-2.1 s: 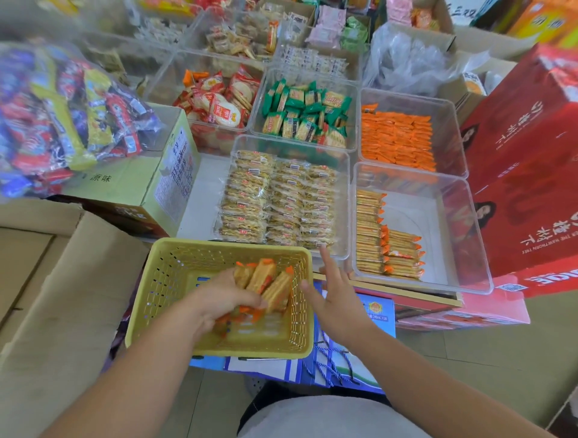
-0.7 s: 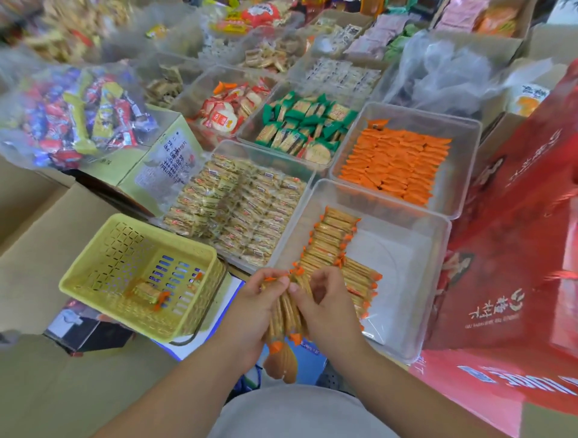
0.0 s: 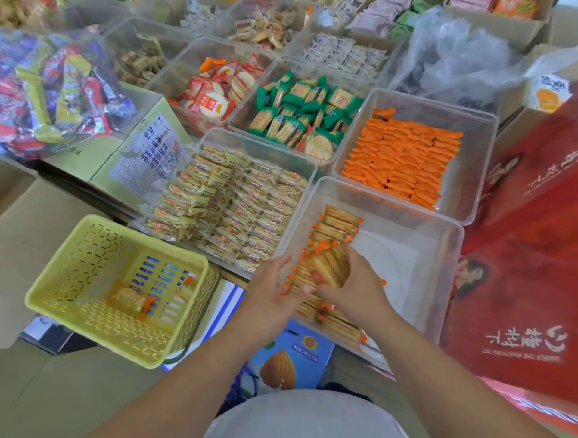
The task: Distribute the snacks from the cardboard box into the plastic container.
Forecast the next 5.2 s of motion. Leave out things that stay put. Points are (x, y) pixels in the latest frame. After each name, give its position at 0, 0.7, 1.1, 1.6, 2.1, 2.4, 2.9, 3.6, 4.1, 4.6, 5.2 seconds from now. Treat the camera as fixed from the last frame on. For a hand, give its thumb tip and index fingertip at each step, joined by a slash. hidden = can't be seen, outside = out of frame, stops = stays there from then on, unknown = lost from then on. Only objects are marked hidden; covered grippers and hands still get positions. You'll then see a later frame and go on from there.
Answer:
bunch of orange-ended biscuit packets: (327, 266) (363, 249) (360, 251) (356, 249) (366, 250) stops
orange-ended biscuit packet: (132, 301) (132, 301) (132, 301) (132, 301) (132, 301) (133, 302) (135, 305) (186, 307) (170, 306) (109, 291) (282, 282)
orange-ended biscuit packet: (185, 289) (185, 289) (185, 289) (185, 289) (185, 289) (185, 289) (185, 289) (193, 298) (179, 296) (117, 287) (291, 277)
left hand: (307, 282)/(292, 249) (299, 308)/(292, 256) (300, 308)/(292, 257) (301, 311)/(294, 258) (253, 307)/(251, 283) (150, 289)/(155, 273) (134, 302)/(137, 298) (177, 305)/(182, 297) (168, 315)/(174, 297) (110, 294)/(132, 265) (286, 290)/(288, 268)
right hand: (313, 285)/(333, 251) (355, 261)/(369, 237) (368, 258)/(369, 238) (353, 258)/(366, 236) (335, 270)/(353, 251) (296, 281)/(312, 268) (180, 310)/(190, 292) (190, 308)/(187, 292) (189, 310)/(192, 294) (142, 293)/(173, 277) (285, 292)/(285, 274)

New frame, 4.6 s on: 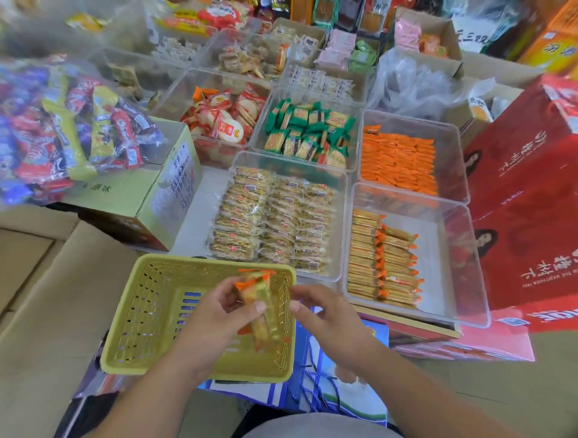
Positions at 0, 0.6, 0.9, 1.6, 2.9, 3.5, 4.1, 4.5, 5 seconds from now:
orange-ended biscuit packet: (256, 309) (397, 265) (432, 238) (420, 228) (397, 228) stops
orange-ended biscuit packet: (266, 303) (394, 261) (433, 237) (419, 224) (397, 223) (390, 220) stops
left hand: (266, 308)/(262, 281) (405, 269)/(392, 254) (413, 261)/(388, 237) (398, 255)/(388, 228) (396, 254)/(373, 221) (396, 248)/(381, 216) (393, 249)/(382, 217) (408, 248)/(394, 219) (406, 250)/(390, 223)
right hand: (292, 302)/(287, 287) (395, 274)/(382, 262) (425, 244)/(431, 238) (421, 239)/(424, 217) (402, 227)/(418, 221) (386, 236)/(392, 220) (402, 228)/(405, 226) (402, 233)/(401, 224) (407, 244)/(414, 239)

